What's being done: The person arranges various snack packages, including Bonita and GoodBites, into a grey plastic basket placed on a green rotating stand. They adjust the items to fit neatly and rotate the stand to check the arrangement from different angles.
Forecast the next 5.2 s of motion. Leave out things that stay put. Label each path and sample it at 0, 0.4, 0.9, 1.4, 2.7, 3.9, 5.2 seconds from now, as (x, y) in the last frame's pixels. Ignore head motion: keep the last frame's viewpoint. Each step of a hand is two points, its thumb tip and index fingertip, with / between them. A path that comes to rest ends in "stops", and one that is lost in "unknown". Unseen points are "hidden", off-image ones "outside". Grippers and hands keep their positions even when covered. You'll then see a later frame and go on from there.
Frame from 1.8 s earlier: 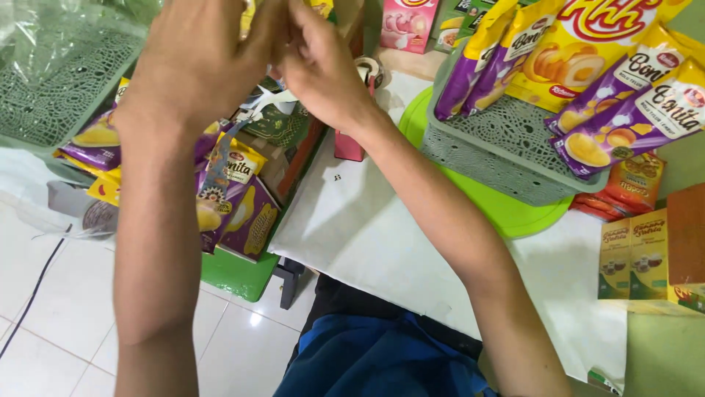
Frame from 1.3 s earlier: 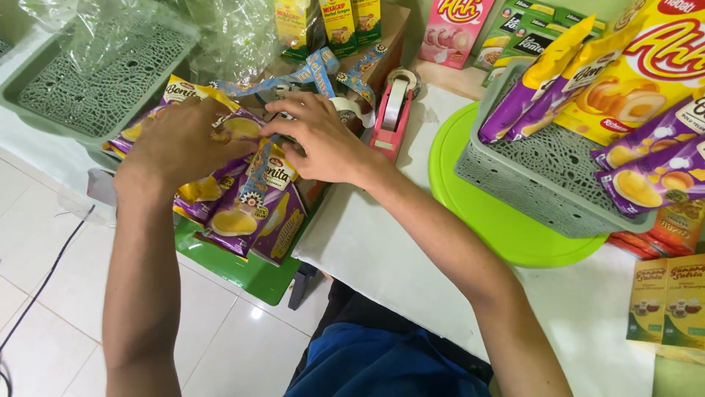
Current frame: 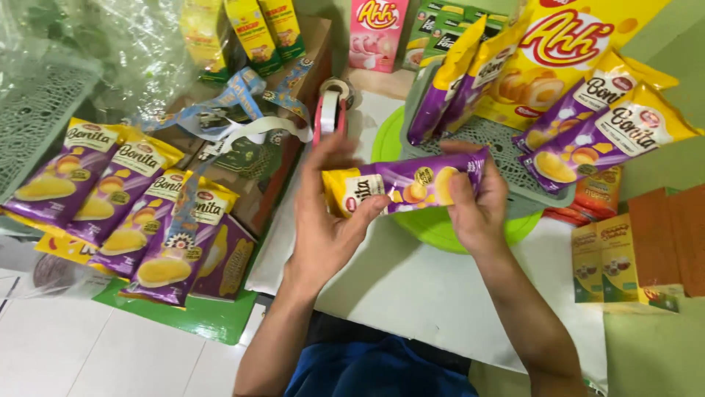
purple and yellow Bonita snack pack: (405, 185) (501, 197) (508, 157) (503, 159) (369, 186) (116, 190) (118, 189)
left hand: (385, 199)/(339, 137) (461, 197)/(472, 172) (470, 147)/(475, 115) (465, 146)/(468, 128) (377, 143)/(375, 103) (108, 199)/(72, 184) (396, 194)/(406, 181)
right hand: (457, 176)/(448, 149) (531, 215)/(544, 188) (535, 174)/(549, 152) (540, 172)/(546, 153) (399, 225)/(404, 212) (134, 143)/(122, 124) (393, 197)/(387, 174)

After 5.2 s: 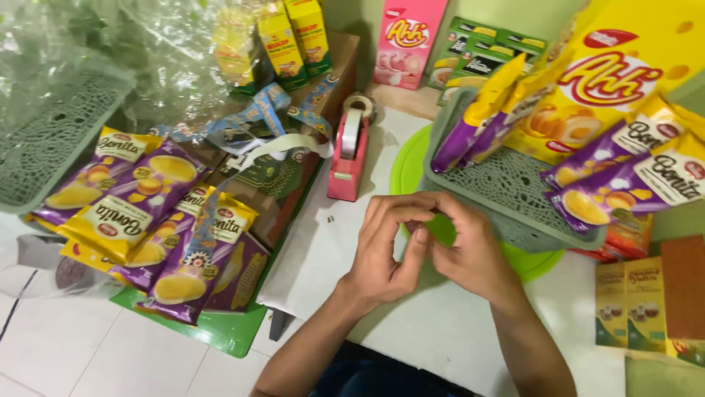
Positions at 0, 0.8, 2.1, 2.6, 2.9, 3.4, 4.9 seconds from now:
orange GoodBis peanut biscuit pack: (628, 228) (628, 228) outside outside (551, 201) (671, 156) (546, 145)
left hand: (421, 228)/(432, 216) (515, 209)/(517, 199) (475, 208)/(479, 206) (516, 224)/(528, 184) (522, 201)/(518, 160) (519, 206)/(468, 167) (511, 103)/(521, 65)
right hand: (416, 227)/(411, 204) outside (686, 160)/outside outside (486, 234)/(530, 231) (695, 167)/outside (545, 139)/(582, 95)

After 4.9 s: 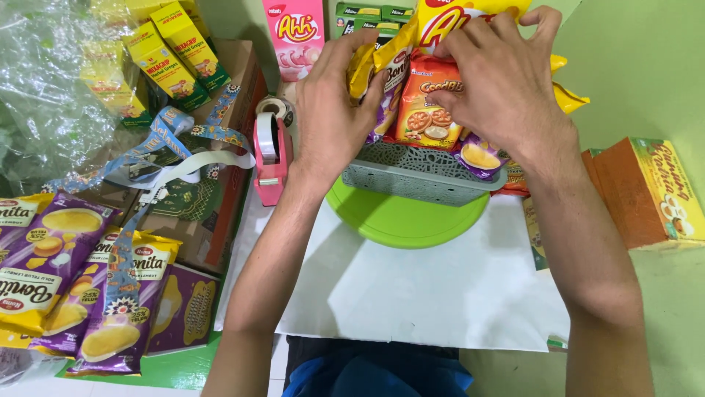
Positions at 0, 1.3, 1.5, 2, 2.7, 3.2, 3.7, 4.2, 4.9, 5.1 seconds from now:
orange GoodBis peanut biscuit pack: (434, 105) (440, 104) (440, 101) (438, 102) (437, 103) (433, 95) stops
grey plastic basket with snacks: (421, 165) (421, 165) (421, 165) (421, 165) (419, 162) (418, 157) (419, 150) (413, 152) stops
left hand: (380, 73)/(374, 37) (422, 177)/(430, 144) (423, 177)/(427, 145) (424, 176)/(428, 143) (321, 113)/(336, 106) (335, 126)/(342, 117) (321, 117)/(330, 103) (323, 154)/(324, 130) (317, 150)/(321, 137) (319, 148)/(323, 136)
right hand: (430, 99)/(446, 52) (447, 149)/(451, 126) (442, 148)/(452, 128) (439, 157)/(447, 138) (545, 160)/(509, 137) (544, 152)/(499, 130) (552, 137)/(510, 115) (494, 150)/(495, 136) (490, 160)/(482, 143) (492, 157)/(482, 142)

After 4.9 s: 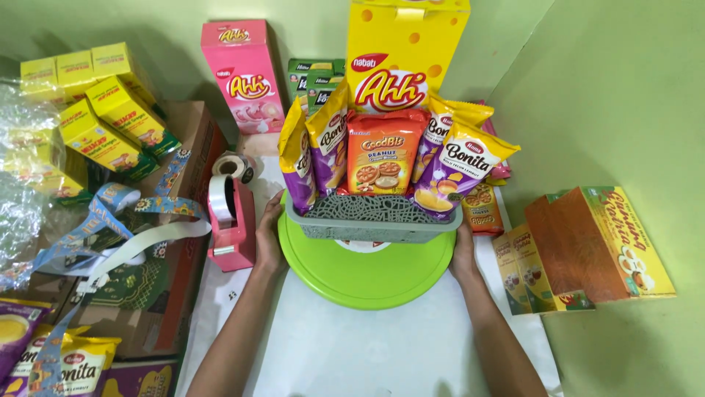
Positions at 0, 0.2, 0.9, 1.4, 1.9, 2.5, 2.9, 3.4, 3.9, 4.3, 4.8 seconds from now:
right hand: (450, 212)/(442, 192) (452, 208)/(442, 191) (449, 210)/(441, 192) (450, 211)/(444, 193) (449, 209)/(442, 192) (454, 202)/(444, 190) (455, 201)/(443, 187) (462, 204)/(448, 191) (461, 206)/(449, 194) (462, 204)/(448, 191) (476, 231)/(458, 223)

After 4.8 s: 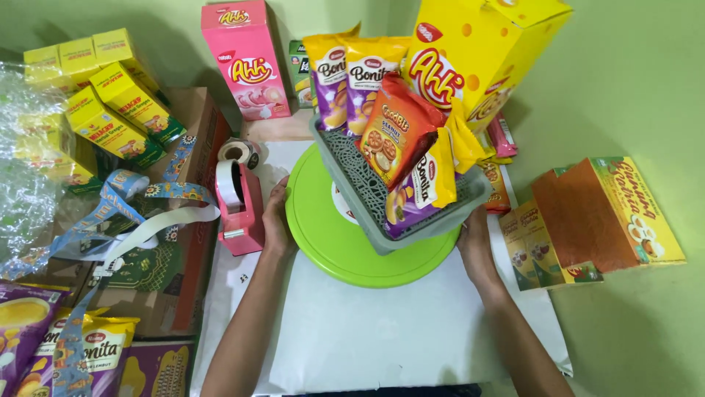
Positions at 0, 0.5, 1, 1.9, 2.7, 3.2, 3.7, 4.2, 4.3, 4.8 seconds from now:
orange GoodBis peanut biscuit pack: (394, 132) (408, 120) (422, 112) hidden hidden (373, 110) (381, 127) (382, 132) stops
grey plastic basket with snacks: (388, 185) (391, 191) (385, 204) (380, 209) (376, 208) (364, 199) (363, 185) (377, 189) stops
right hand: (483, 209)/(465, 203) (480, 197)/(467, 177) (494, 209)/(471, 216) (498, 206)/(467, 214) (496, 210)/(463, 229) (471, 214)/(463, 207) (437, 263)/(418, 254) (425, 284)/(405, 249) (438, 269)/(417, 240) (449, 247)/(426, 235)

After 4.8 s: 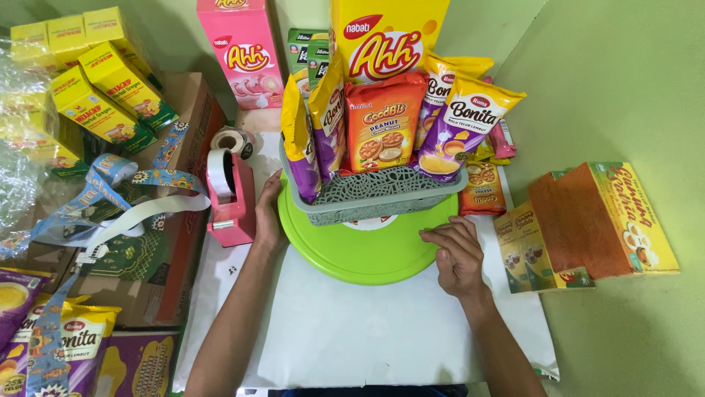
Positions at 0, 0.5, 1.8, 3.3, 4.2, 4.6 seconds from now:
left hand: (279, 182)/(285, 170) (278, 181)/(285, 170) (280, 184)/(280, 170) (260, 201)/(272, 188) (319, 324)/(283, 263) (105, 385)/(18, 335)
right hand: (444, 248)/(421, 234) (443, 247)/(414, 239) (433, 252)/(409, 251) (428, 256)/(406, 254) (357, 318)/(345, 295) (153, 319)/(130, 314)

